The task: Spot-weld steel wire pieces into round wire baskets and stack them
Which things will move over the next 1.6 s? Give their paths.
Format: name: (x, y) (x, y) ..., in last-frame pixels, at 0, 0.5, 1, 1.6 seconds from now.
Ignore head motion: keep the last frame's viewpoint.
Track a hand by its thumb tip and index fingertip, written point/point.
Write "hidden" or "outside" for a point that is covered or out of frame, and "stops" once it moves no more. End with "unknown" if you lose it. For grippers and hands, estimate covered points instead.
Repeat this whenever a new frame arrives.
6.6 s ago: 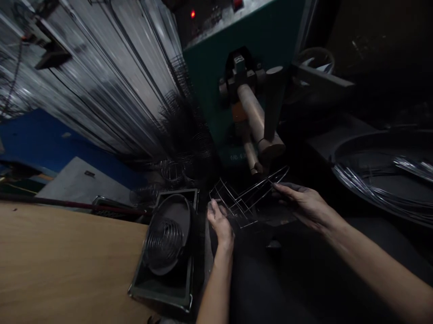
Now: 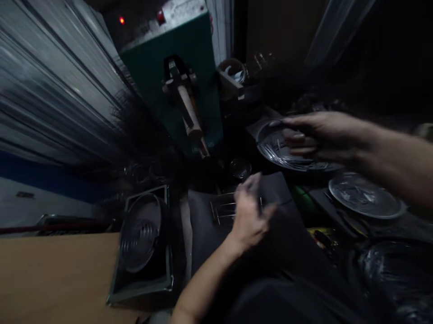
round wire basket: (229, 211) (229, 211) (225, 196) (201, 172)
curved steel handle wire: hidden (222, 164) (225, 169) (209, 158)
left hand: (267, 202)/(261, 185) (226, 160)/(231, 162) (227, 201)/(213, 184) (211, 176)/(193, 161)
right hand: (281, 122)/(285, 125) (228, 188)/(233, 191) (220, 168)/(222, 169) (201, 149)/(206, 149)

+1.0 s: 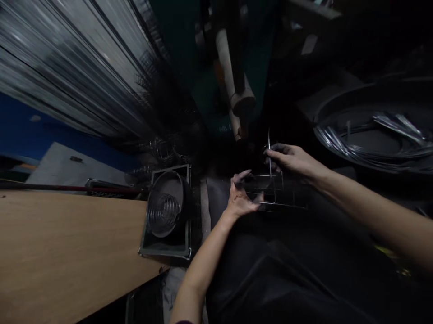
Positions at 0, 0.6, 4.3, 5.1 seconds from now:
round wire basket: (272, 194) (245, 159) (257, 154) (249, 158)
curved steel handle wire: (269, 155) (250, 139) hidden hidden
curved steel handle wire: hidden hidden (339, 102) (249, 136)
left hand: (263, 195)/(248, 172) (249, 163)/(228, 141) (357, 130)/(345, 125) (233, 155)/(213, 136)
right hand: (262, 153)/(265, 155) (239, 125)/(246, 126) (329, 168)/(330, 167) (242, 116)/(245, 118)

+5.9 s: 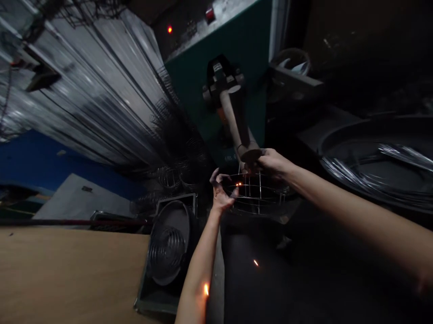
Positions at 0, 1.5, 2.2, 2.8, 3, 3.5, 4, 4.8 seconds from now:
round wire basket: (253, 193) (305, 272) (306, 280) (305, 273) (304, 270) (278, 221) (262, 197) (265, 192)
left hand: (238, 188)/(220, 170) (274, 210)/(270, 208) (293, 216)/(291, 218) (283, 279)/(289, 261) (288, 272)/(290, 246) (266, 224)/(258, 210) (255, 202)/(248, 190) (250, 191)/(242, 181)
right hand: (244, 156)/(250, 157) (274, 183)/(259, 170) (283, 251)/(279, 244) (292, 232)/(293, 233) (282, 233)/(293, 237) (260, 185)/(266, 182) (252, 172)/(258, 169) (247, 159)/(258, 160)

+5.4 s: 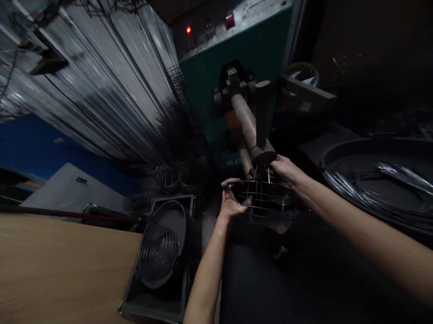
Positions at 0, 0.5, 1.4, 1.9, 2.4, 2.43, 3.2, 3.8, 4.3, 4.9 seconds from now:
round wire basket: (262, 198) (257, 198) (259, 200) (298, 209) (346, 292) (357, 310) outside outside (316, 306) (311, 291)
left hand: (251, 197)/(235, 183) (246, 197)/(229, 185) (245, 195)/(231, 181) (271, 209)/(275, 207) (279, 220)/(280, 230) (277, 218)/(278, 228) (266, 219)/(273, 212) (255, 198)/(258, 191) (245, 187)/(251, 182) (246, 185)/(248, 187)
right hand: (255, 155)/(265, 160) (249, 160)/(255, 161) (254, 151)/(262, 149) (277, 217)/(274, 219) (380, 231)/(336, 210) (377, 234)/(335, 214) (318, 225)/(303, 211) (297, 202)/(281, 187) (290, 189)/(270, 176) (285, 185)/(269, 176)

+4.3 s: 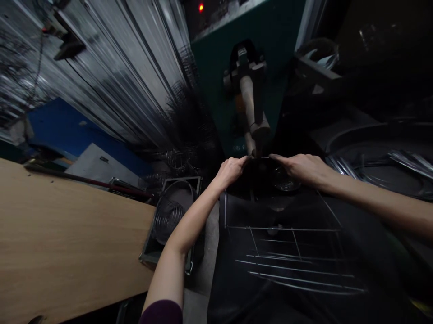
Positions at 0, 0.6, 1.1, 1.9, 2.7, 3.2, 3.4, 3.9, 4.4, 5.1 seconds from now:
round wire basket: (291, 250) (289, 241) (287, 240) (295, 246) (252, 202) (267, 177) (259, 174) (247, 173) (243, 173) (243, 176)
short steel wire piece: hidden hidden hidden hidden hidden hidden hidden (290, 177) (263, 162) (260, 160)
left hand: (245, 163)/(251, 159) (246, 162)/(248, 164) (246, 161)/(246, 164) (234, 171)/(239, 171) (227, 199)/(227, 197) (234, 177)/(239, 175) (229, 176)/(229, 171) (218, 177)/(219, 173) (215, 177)/(216, 175) (217, 172)/(220, 172)
right hand: (286, 165)/(270, 155) (281, 162)/(269, 155) (275, 160)/(273, 159) (301, 173)/(295, 177) outside unknown

